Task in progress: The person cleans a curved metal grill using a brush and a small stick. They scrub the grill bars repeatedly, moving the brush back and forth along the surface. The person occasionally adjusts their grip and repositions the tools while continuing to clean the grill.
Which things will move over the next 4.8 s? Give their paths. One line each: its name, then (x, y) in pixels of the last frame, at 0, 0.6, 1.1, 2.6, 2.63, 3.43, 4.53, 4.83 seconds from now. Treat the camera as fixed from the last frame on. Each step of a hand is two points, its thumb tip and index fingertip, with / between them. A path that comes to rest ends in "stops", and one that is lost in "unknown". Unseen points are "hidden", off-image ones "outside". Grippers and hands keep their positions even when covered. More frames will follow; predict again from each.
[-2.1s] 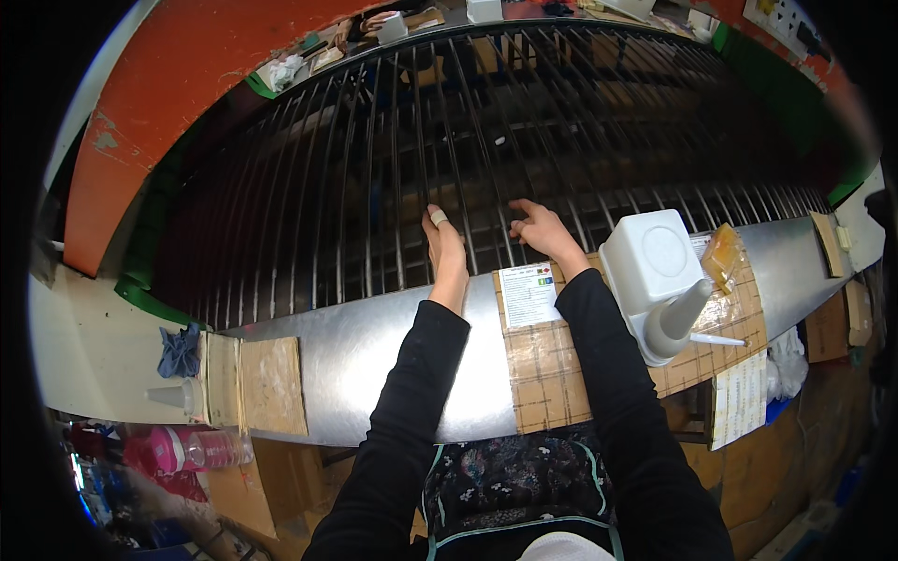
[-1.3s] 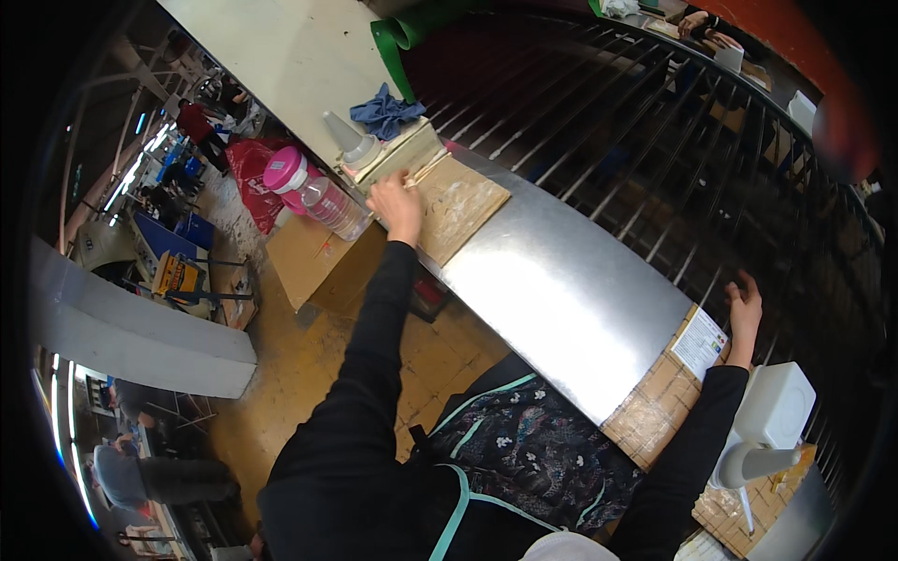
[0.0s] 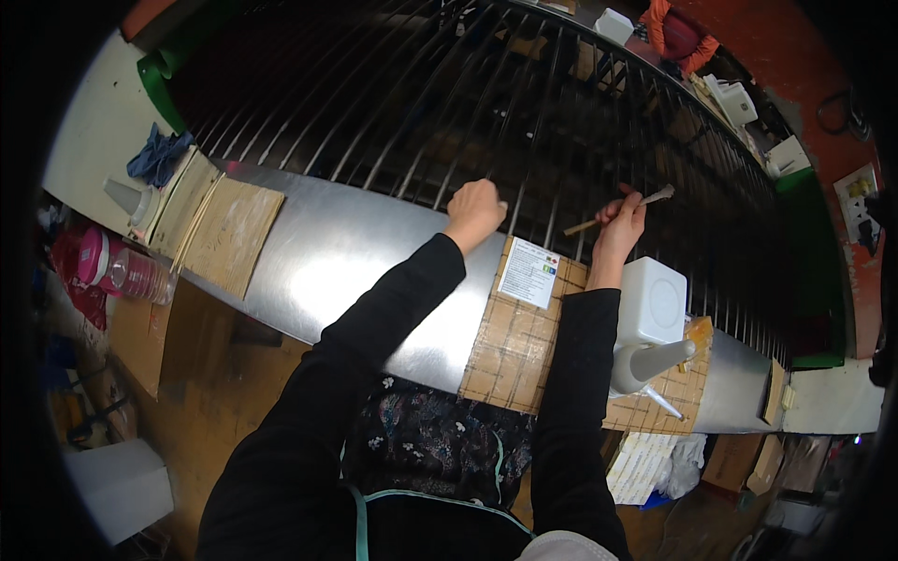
wooden stick with white swab tip: (620, 212) (571, 197) (563, 205) (585, 193) (588, 192) (563, 189) (531, 143) (531, 145)
left hand: (504, 207)/(493, 202) (512, 233)/(494, 222) (508, 230)/(493, 215) (499, 225)/(487, 217) (498, 223)/(487, 216) (496, 205)/(485, 203) stops
right hand: (634, 189)/(619, 185) (569, 195)/(573, 196) (561, 201)/(563, 200) (585, 189)/(586, 193) (587, 189)/(589, 193) (559, 185)/(562, 184) (527, 139)/(529, 138) (528, 140)/(530, 139)

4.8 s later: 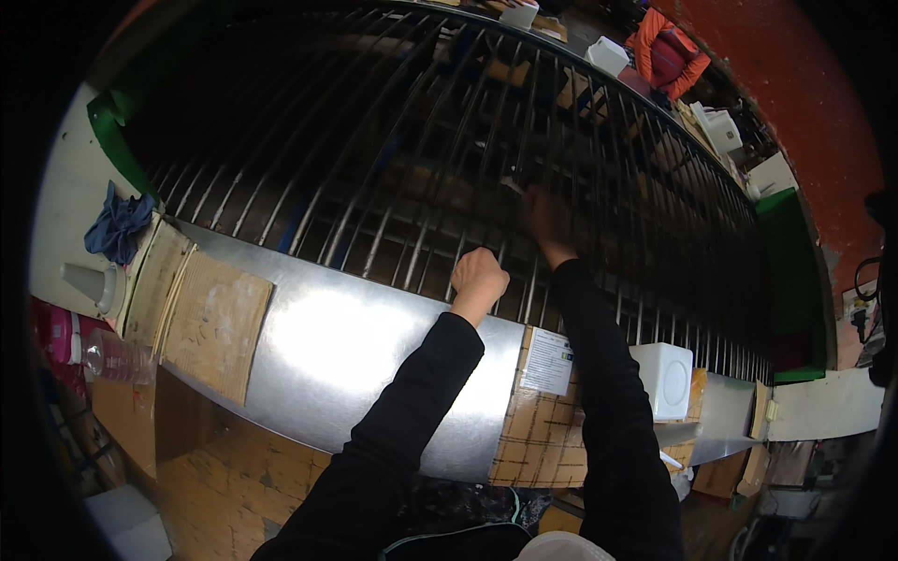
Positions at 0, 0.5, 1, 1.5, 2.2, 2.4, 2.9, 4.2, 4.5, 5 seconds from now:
wooden stick with white swab tip: (529, 199) (523, 213) (516, 207) (515, 199) (516, 180) (515, 164) (512, 168) (508, 173) (505, 185) (494, 187)
left hand: (496, 271)/(489, 272) (488, 272)/(483, 269) (485, 271)/(482, 267) (486, 271)/(482, 266) (488, 268)/(481, 266) (486, 269)/(479, 265) (485, 269)/(478, 264) (473, 267)/(464, 259) (469, 264)/(461, 259) (461, 259)/(453, 256)
right hand: (528, 196)/(529, 194) (520, 206)/(523, 205) (516, 198)/(516, 198) (513, 194)/(516, 192) (517, 181)/(515, 177) (514, 168)/(512, 163) (511, 172)/(510, 167) (510, 173)/(506, 168) (504, 183)/(503, 180) (490, 190)/(490, 181)

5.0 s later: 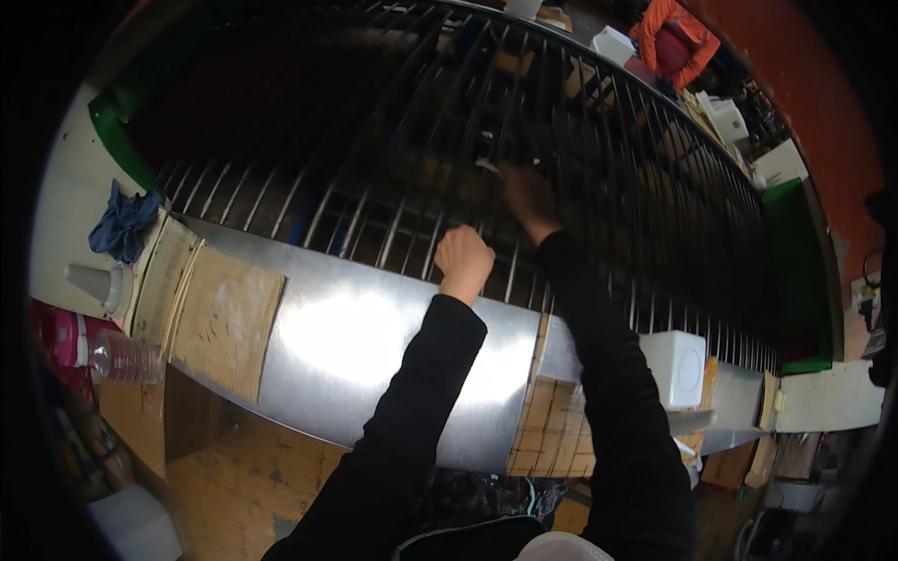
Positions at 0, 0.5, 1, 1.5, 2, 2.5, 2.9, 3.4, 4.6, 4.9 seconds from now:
wooden stick with white swab tip: (508, 177) (582, 205) (526, 243) (569, 225) (512, 278) (504, 272) (499, 272) (492, 253) (483, 271) (545, 206)
left hand: (477, 249)/(469, 246) (475, 259)/(455, 252) (466, 261)/(445, 252) (459, 245)/(447, 254) (462, 210)/(433, 192) (464, 212)/(430, 174) (460, 209)/(432, 179) (452, 208)/(435, 190) (435, 200)/(420, 189) (442, 192)/(419, 185)
right hand: (504, 180)/(503, 171) (583, 208)/(586, 206) (507, 232)/(512, 225) (561, 212)/(565, 203) (480, 278)/(486, 275) (480, 263)/(484, 262) (475, 261)/(479, 261) (468, 250)/(474, 251) (456, 254)/(459, 253) (542, 209)/(545, 203)

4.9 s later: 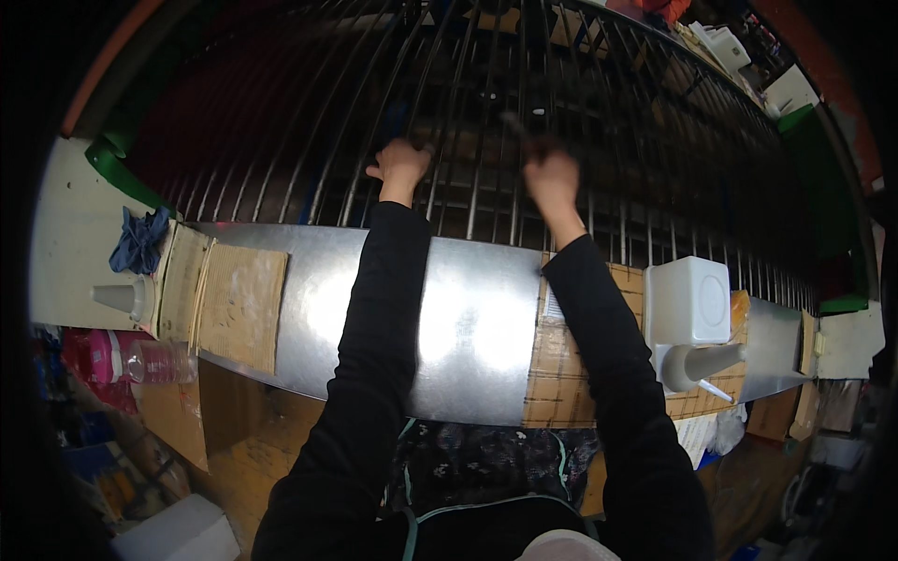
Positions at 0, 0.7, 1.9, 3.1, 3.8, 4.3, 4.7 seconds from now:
wooden stick with white swab tip: (533, 147) (512, 181) (493, 111) (494, 82) (493, 69) (490, 77) (485, 104)
left hand: (430, 152)/(409, 151) (464, 203)/(453, 200) (465, 210)/(455, 204) (460, 205)/(458, 200) (457, 195)/(456, 195) (459, 197)/(455, 193) (453, 192)/(448, 189)
right hand: (530, 150)/(534, 144) (492, 174)/(493, 167) (486, 107)/(487, 104) (490, 83)/(493, 78) (488, 73)/(488, 65) (488, 80)/(485, 71) (486, 113)/(483, 105)

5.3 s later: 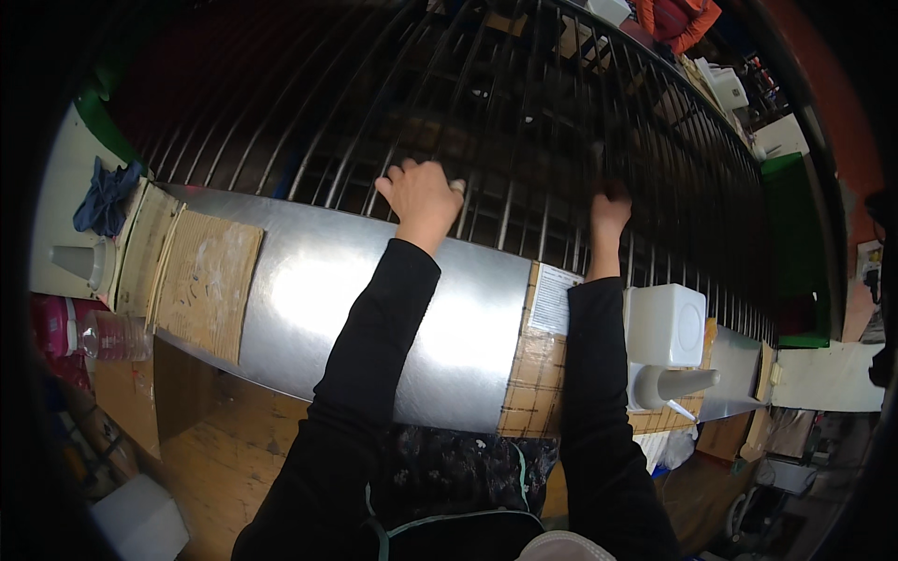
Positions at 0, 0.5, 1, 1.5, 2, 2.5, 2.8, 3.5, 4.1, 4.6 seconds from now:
wooden stick with white swab tip: (603, 180) (587, 170) (533, 192) (499, 215) (498, 206) (491, 218) (555, 174) (529, 207) (514, 237) (511, 218)
left hand: (456, 187)/(436, 184) (453, 219)/(443, 212) (452, 218)/(442, 211) (447, 214)/(437, 203) (443, 213)/(435, 202) (440, 212)/(429, 202) (434, 206)/(426, 200) (472, 238)/(458, 229) (460, 233)/(452, 227) (453, 225)/(447, 219)
right hand: (597, 181)/(600, 174) (586, 170)/(589, 167) (525, 185)/(530, 183) (476, 197)/(480, 197) (476, 196)/(477, 192) (470, 196)/(472, 194) (549, 171)/(555, 164) (511, 200)/(514, 198) (488, 221)/(489, 220) (487, 210)/(487, 203)

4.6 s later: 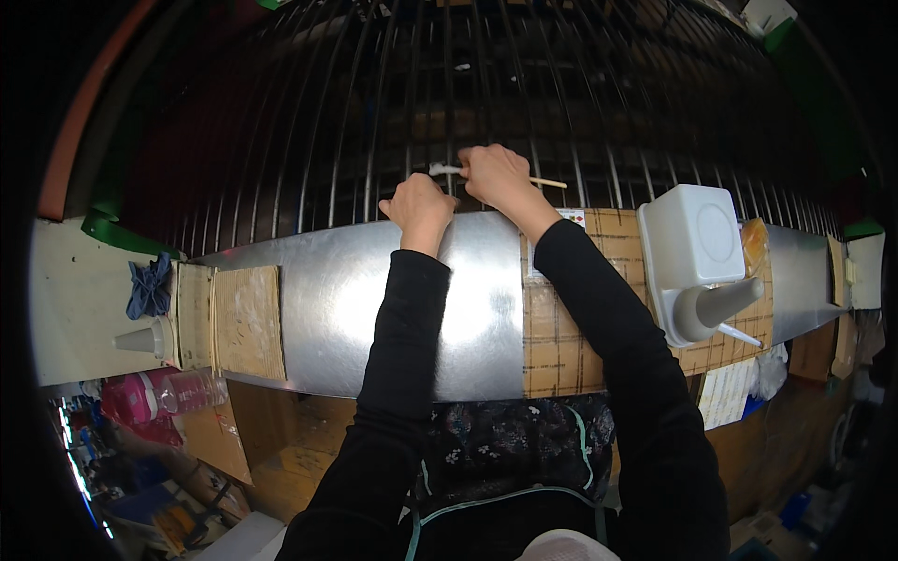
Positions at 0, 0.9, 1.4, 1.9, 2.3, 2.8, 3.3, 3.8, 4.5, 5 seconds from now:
wooden stick with white swab tip: (497, 175) (495, 189) (483, 183) (528, 111) (514, 124) (473, 136) (472, 147) (473, 134) (448, 102) (459, 118)
left hand: (444, 203)/(437, 199) (437, 202)/(432, 199) (434, 203)/(426, 199) (440, 197)/(423, 197) (431, 197)/(425, 200) (432, 195)/(423, 193) (433, 195)/(430, 188) (434, 187)/(434, 186) (429, 184)/(427, 181) (427, 181)/(424, 180)
right hand: (469, 177)/(468, 170) (463, 186)/(458, 180) (456, 185)/(456, 180) (526, 107)/(528, 101) (505, 121)/(509, 116) (454, 137)/(447, 123) (454, 148)/(452, 137) (451, 134)/(450, 124) (443, 110)/(442, 102) (446, 122)/(442, 113)

